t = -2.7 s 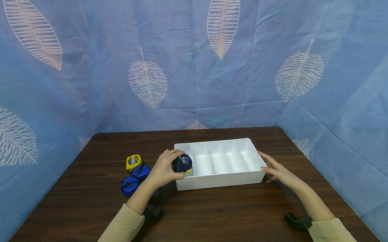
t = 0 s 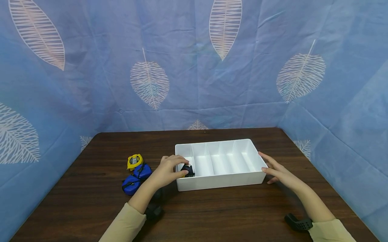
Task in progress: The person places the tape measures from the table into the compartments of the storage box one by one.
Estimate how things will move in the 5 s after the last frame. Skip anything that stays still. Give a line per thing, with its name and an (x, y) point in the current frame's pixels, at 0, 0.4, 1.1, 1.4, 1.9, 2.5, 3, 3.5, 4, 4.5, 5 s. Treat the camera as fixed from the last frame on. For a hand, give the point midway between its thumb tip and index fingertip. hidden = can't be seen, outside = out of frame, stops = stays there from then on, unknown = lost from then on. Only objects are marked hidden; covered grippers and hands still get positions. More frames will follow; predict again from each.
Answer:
left hand: (194, 168) (193, 168) (191, 167) (190, 167) (186, 163) (180, 160) (176, 158) (169, 155) (163, 152) (158, 151) (152, 151)

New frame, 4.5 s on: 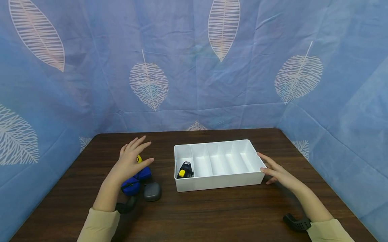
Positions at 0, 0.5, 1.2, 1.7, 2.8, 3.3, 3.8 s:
left hand: (157, 151) (151, 151) (144, 152) (140, 153) (136, 160) stops

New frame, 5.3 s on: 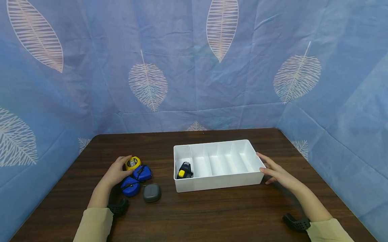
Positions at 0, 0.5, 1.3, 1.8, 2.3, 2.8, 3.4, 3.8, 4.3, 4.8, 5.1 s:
yellow tape measure: (133, 163) (132, 164) (130, 165) (129, 163) (128, 159) (129, 157) (131, 154) (133, 153) (135, 152) (138, 151) (140, 151)
left hand: (137, 164) (136, 164) (135, 166) (133, 163) (132, 159) (133, 157) (136, 154) (138, 152) (141, 151) (144, 150) (146, 150)

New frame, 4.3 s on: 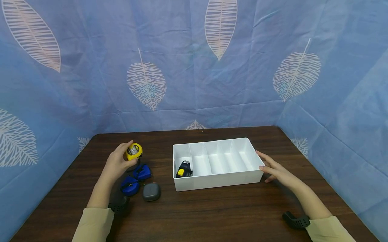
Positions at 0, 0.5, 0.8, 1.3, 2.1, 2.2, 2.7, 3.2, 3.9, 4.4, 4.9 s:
yellow tape measure: (134, 151) (137, 150) (139, 150) (142, 151) (149, 152) (151, 152) (157, 149) (163, 149) (172, 149) (179, 145) (185, 147)
left hand: (140, 150) (143, 150) (145, 150) (148, 150) (156, 151) (157, 151) (163, 149) (170, 148) (179, 148) (187, 144) (192, 146)

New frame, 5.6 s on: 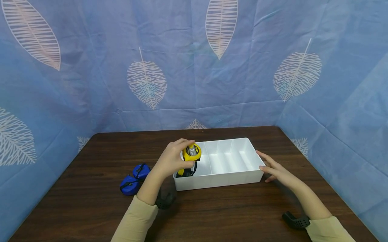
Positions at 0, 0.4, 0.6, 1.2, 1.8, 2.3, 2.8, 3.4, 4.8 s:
yellow tape measure: (192, 153) (195, 156) (196, 158) (200, 162) (202, 164) (202, 169) stops
left hand: (199, 152) (202, 156) (204, 157) (207, 162) (208, 164) (209, 168) (209, 172) (211, 172) (205, 167)

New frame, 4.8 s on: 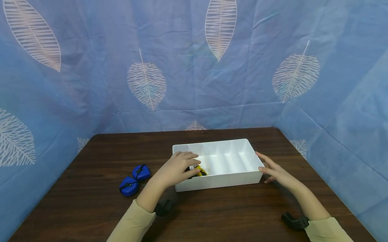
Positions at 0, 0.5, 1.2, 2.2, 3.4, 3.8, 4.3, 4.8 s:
left hand: (204, 168) (200, 166) (191, 165) (171, 159) (152, 163) (146, 165) (142, 170) (139, 173)

